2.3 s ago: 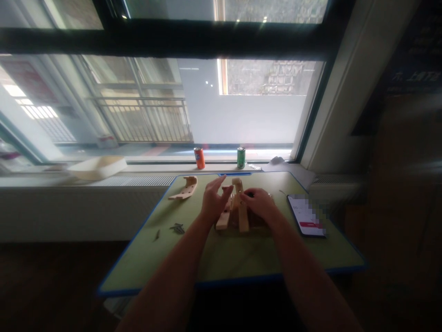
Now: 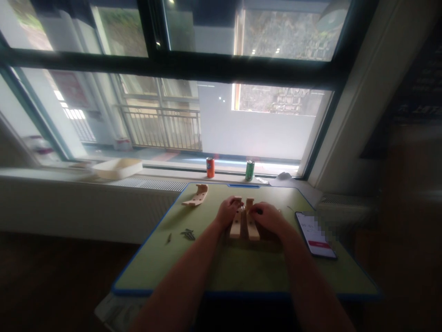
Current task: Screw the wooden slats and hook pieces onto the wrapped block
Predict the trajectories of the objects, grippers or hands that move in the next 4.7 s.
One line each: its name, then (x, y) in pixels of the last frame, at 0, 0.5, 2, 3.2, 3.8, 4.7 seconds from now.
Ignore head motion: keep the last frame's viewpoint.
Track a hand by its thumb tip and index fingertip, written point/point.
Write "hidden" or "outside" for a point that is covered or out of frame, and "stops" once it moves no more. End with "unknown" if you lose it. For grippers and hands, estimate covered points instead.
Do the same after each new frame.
black-handled screwdriver: (259, 212) (273, 210) stops
dark metal screw: hidden hidden hidden (197, 210) (249, 199) hidden
left hand: (239, 201)/(243, 203) (231, 198)/(234, 192) (195, 232)/(194, 231) (203, 212)/(200, 212) (252, 204)/(250, 200) (253, 211)/(251, 208)
right hand: (253, 213)/(249, 212) (267, 201)/(263, 194) (270, 199)/(270, 193) (271, 199)/(271, 193) (270, 197)/(269, 192) (273, 196)/(274, 192)

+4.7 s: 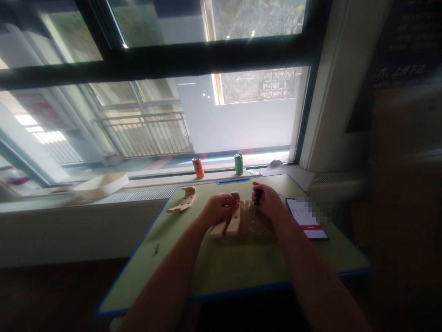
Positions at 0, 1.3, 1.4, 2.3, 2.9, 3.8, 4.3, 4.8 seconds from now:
black-handled screwdriver: (257, 200) hidden hidden hidden (249, 193) (234, 187) stops
left hand: (238, 207)/(237, 203) (229, 202)/(230, 200) (228, 201)/(228, 199) (237, 206)/(238, 205) stops
right hand: (257, 187)/(258, 183) (237, 201)/(235, 198) (237, 199)/(235, 197) (236, 197)/(233, 194) (230, 175)/(240, 181) (230, 173)/(225, 175) (235, 174)/(227, 167) (234, 176)/(228, 168)

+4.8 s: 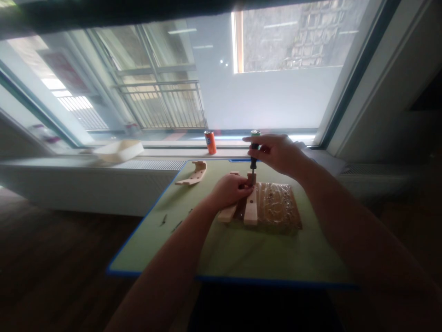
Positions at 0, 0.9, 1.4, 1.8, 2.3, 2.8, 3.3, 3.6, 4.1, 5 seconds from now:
black-handled screwdriver: (253, 161) (258, 173) (285, 182) (274, 194) (274, 195) (271, 200) (269, 202) (270, 203) (272, 201) hidden
left hand: (252, 190)/(253, 189) (253, 190)/(253, 190) (251, 189)/(252, 189) (251, 190)/(253, 188) (252, 198)/(252, 191) (254, 198)/(254, 191) stops
right hand: (253, 150)/(246, 140) (253, 158)/(257, 159) (258, 168)/(258, 172) (249, 184)/(261, 191) (250, 186)/(261, 192) (248, 185)/(258, 194) (249, 187)/(253, 196) (248, 187)/(253, 197) (250, 186)/(253, 193) (256, 195)/(256, 196)

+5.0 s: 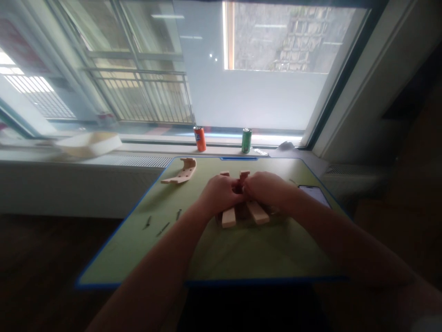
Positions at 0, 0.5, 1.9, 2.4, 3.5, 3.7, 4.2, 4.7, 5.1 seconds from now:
wooden hook piece: (253, 206) (254, 205) (246, 198) stops
black-handled screwdriver: hidden hidden (295, 189) (294, 196) (261, 181) (259, 179) (255, 180) hidden hidden
left hand: (251, 196)/(243, 193) (251, 196)/(246, 190) (240, 178)/(237, 175) (244, 183)/(245, 184) (239, 199)/(246, 202) (239, 198)/(247, 199) (241, 193)/(245, 199) (242, 193)/(246, 199) (242, 190)/(247, 196)
right hand: (252, 193)/(251, 194) (251, 192)/(253, 193) (276, 178)/(268, 181) (270, 189)/(261, 193) (248, 182)/(246, 189) (247, 179)/(244, 187) (246, 180)/(243, 185) (245, 183)/(244, 189) (244, 183)/(244, 190)

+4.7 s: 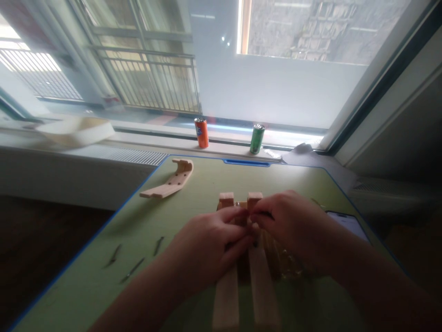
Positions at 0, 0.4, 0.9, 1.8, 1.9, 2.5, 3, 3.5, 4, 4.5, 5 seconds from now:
wooden hook piece: (257, 249) (258, 249) (258, 251) (281, 242) (278, 243) (264, 245) (255, 245) (257, 247) (261, 247) stops
black-handled screwdriver: hidden hidden hidden (297, 244) (295, 244) (291, 243) (293, 242) (288, 241) (292, 241) (313, 200) (272, 219)
dark metal screw: hidden hidden hidden hidden hidden (250, 214) (253, 219) (253, 220) (254, 221) (255, 221) (256, 226)
left hand: (251, 240)/(256, 245) (254, 238)/(259, 242) (254, 240)/(261, 245) (241, 236)/(263, 223) (242, 233)/(266, 218) (235, 227)/(256, 212) (233, 225)/(257, 206) (241, 228)/(253, 219) (241, 234)/(253, 234) (241, 237)/(258, 231) (240, 240)/(259, 235)
right hand: (257, 218)/(254, 225) (256, 218)/(254, 226) (258, 218)/(256, 225) (264, 212)/(267, 222) (263, 212)/(262, 222) (259, 213)/(249, 217) (261, 215)/(250, 217) (252, 220)/(246, 222) (255, 225)/(254, 227) (318, 188)/(304, 157) (257, 216)/(243, 190)

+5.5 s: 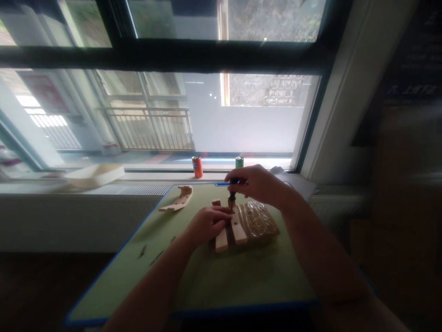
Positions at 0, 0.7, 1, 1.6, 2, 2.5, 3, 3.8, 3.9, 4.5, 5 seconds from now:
black-handled screwdriver: (233, 193) (228, 195) (228, 196) (230, 197) (229, 195) (229, 199) (227, 200) (237, 203) (237, 200) (234, 186) (232, 184)
right hand: (231, 190)/(224, 181) (226, 192)/(220, 186) (227, 191)/(222, 186) (227, 190)/(221, 183) (225, 192)/(220, 185) (221, 190)/(218, 187) (218, 198)/(223, 193) (231, 203)/(243, 206) (228, 203)/(241, 206) (234, 177)/(237, 178) (232, 173)/(228, 169)

